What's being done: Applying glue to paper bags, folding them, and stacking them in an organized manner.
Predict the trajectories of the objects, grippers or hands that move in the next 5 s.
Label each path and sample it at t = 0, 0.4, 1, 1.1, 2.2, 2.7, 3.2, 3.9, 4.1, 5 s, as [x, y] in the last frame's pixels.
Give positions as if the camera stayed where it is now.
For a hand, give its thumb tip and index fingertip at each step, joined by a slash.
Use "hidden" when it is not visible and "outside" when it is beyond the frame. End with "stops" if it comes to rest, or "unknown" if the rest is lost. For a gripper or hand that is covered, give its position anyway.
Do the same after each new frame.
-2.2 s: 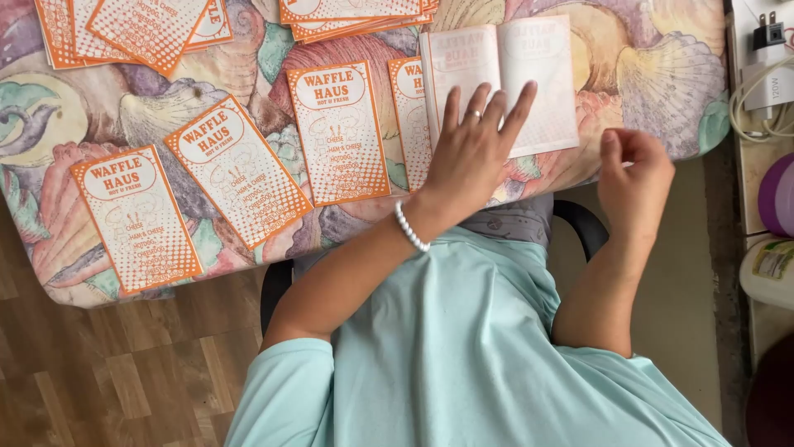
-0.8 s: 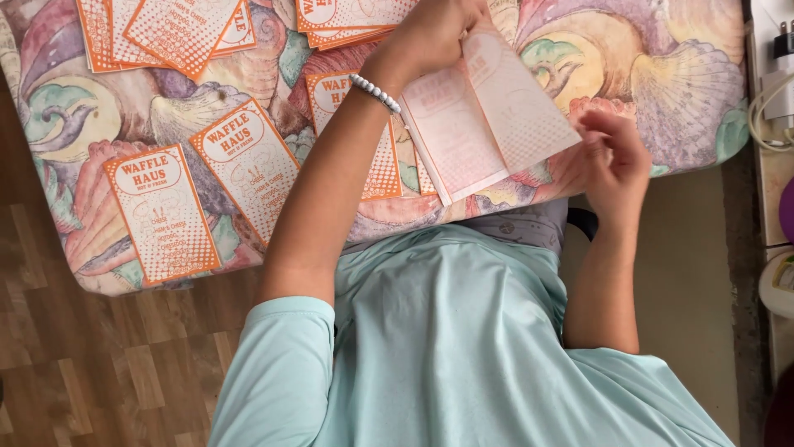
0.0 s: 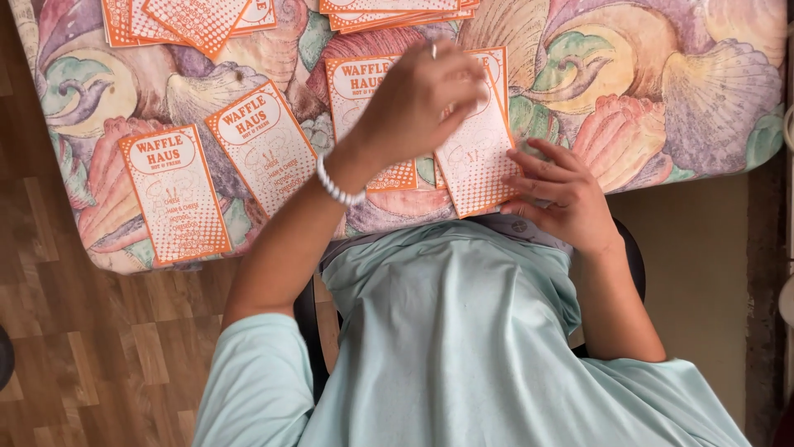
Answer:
orange and white Waffle Haus paper bag: [474, 139] [526, 99] [529, 86] stops
left hand: [477, 97]/[480, 100] [467, 145]/[478, 139] [497, 147]/[499, 152] [497, 147]/[500, 152] [494, 168]/[498, 157] [500, 169]/[502, 159] [495, 175]/[501, 155] [491, 180]/[501, 153] stops
right hand: [506, 209]/[506, 183] [526, 172]/[536, 152] [539, 152]/[541, 141] [540, 147]/[545, 138] [541, 146]/[544, 137] [541, 165]/[518, 159] [547, 165]/[516, 154] [547, 166]/[515, 153] [547, 165]/[517, 152] [589, 162]/[565, 149]

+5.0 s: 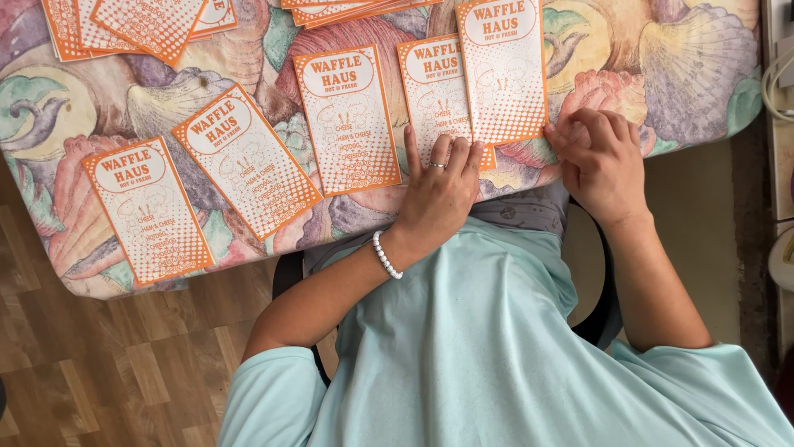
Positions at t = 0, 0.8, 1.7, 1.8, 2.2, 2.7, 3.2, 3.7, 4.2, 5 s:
orange and white Waffle Haus paper bag: [502, 71] [555, 47] [491, 139] [490, 148] [488, 152] [492, 166] [494, 171] [499, 168] [502, 141] [498, 129]
left hand: [474, 171]/[480, 143] [489, 166]/[448, 100] [472, 147]/[472, 129] [472, 146]/[472, 102] [473, 150]/[464, 98] [486, 184]/[459, 98] [460, 166]/[419, 75] [452, 151]/[405, 54] [459, 120]/[429, 39] [456, 151]/[457, 116]
right hand: [570, 143]/[544, 132] [560, 81]/[562, 69] [491, 155]/[529, 101] [483, 147]/[574, 93] [478, 137]/[534, 77] [478, 150]/[541, 65] [498, 156]/[558, 62] [555, 138]/[643, 12] [563, 98]/[581, 0] [463, 136]/[462, 109]

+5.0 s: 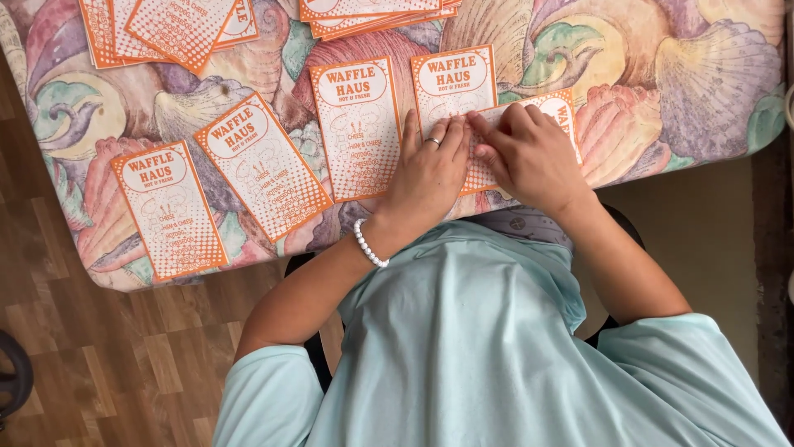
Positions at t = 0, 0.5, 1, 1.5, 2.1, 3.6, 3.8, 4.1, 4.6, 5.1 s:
orange and white Waffle Haus paper bag: [509, 140] [505, 143] [505, 144] [505, 142] [518, 148] hidden outside stops
orange and white Waffle Haus paper bag: [457, 106] [457, 106] [457, 106] [457, 106] [457, 106] [462, 118] [463, 148] [468, 140] [518, 116] [509, 110]
left hand: [466, 160]/[468, 126] [468, 160]/[468, 125] [467, 165]/[468, 126] [468, 168]/[467, 124] [498, 210]/[480, 153] [474, 216]/[473, 164] [464, 202]/[467, 200] [472, 187]/[477, 185] [476, 170]/[452, 163] [451, 144]/[435, 99]
right hand: [473, 146]/[473, 120] [533, 129]/[527, 102] [568, 119]/[566, 87] [539, 121]/[531, 95] [561, 167]/[594, 133] unknown

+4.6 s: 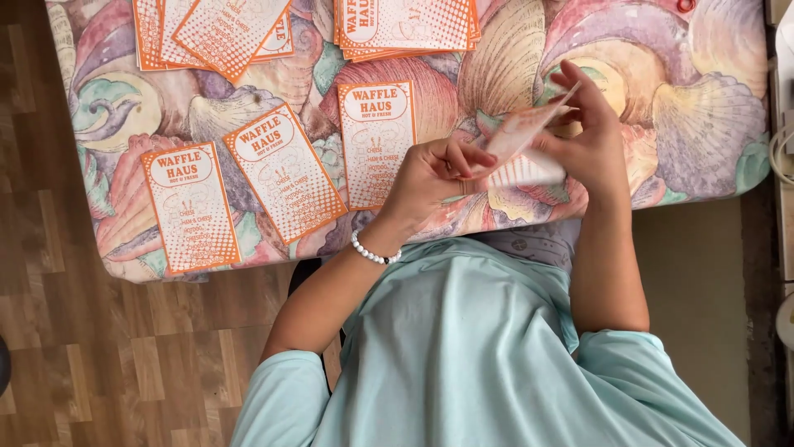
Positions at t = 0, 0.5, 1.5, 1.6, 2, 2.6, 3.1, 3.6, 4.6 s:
orange and white Waffle Haus paper bag: [526, 143] [517, 137] [537, 106] [534, 106] [538, 108] [529, 112] [530, 109] stops
white glue bottle with red label: outside outside outside outside outside outside [598, 25] [687, 130] [562, 167]
left hand: [487, 187]/[464, 179] [463, 163]/[452, 121] [485, 185]/[501, 176] [486, 183]/[497, 179] [487, 178]/[486, 185] [465, 200]/[475, 194] [463, 198]/[479, 183] stops
right hand: [530, 134]/[564, 63] [545, 102]/[550, 34] [552, 170]/[544, 146] [538, 172]/[528, 153] [533, 169]/[527, 156] outside [579, 56]/[611, 29] [663, 130]/[667, 94] [547, 162]/[567, 137]

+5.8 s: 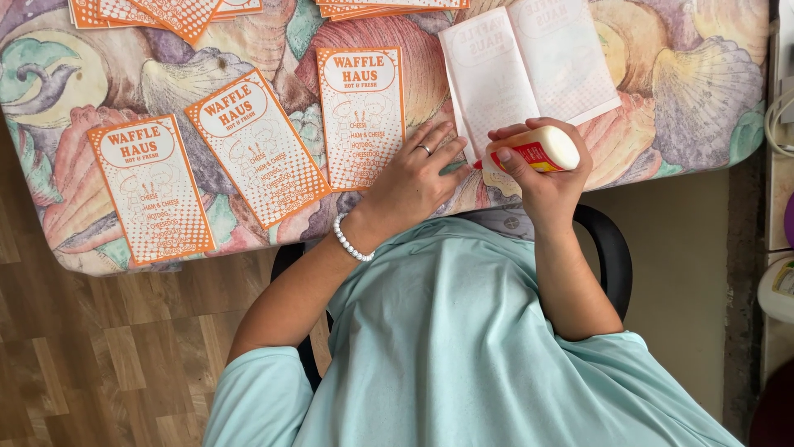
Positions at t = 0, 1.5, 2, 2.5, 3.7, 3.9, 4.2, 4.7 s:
white glue bottle with red label: [533, 151] [541, 154] [535, 149] [541, 148] [592, 130] [604, 125] [622, 120] [657, 113]
right hand: [492, 152]/[522, 123] [500, 153]/[533, 128] [497, 147]/[523, 124] [507, 142]/[533, 118] [574, 114]/[603, 104] [590, 109]/[617, 98] [611, 102]/[639, 91] [649, 93]/[686, 86]

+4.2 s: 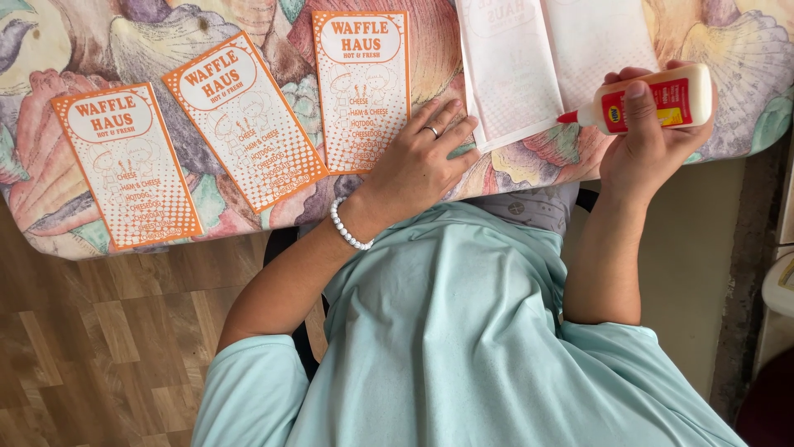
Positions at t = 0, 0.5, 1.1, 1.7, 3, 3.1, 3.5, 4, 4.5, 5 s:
white glue bottle with red label: [649, 102] [686, 94] [726, 82] [747, 74] [743, 98] [747, 96] [744, 96] [743, 98] [650, 105] [597, 103]
left hand: [466, 160]/[472, 153] [466, 160]/[469, 154] [465, 162]/[470, 153] [462, 165]/[469, 155] [480, 170]/[494, 147] [488, 174]/[502, 147] [499, 195]/[523, 138] [504, 197]/[520, 136] [503, 207]/[528, 141] [508, 215]/[524, 146]
right hand: [639, 81]/[671, 69] [681, 71]/[722, 65] [726, 58]/[766, 49] [750, 57]/[793, 46] [782, 89]/[776, 73] [782, 87]/[777, 70] [783, 87]/[776, 72] [779, 89]/[775, 71] [635, 92]/[656, 73] [558, 100]/[588, 78]

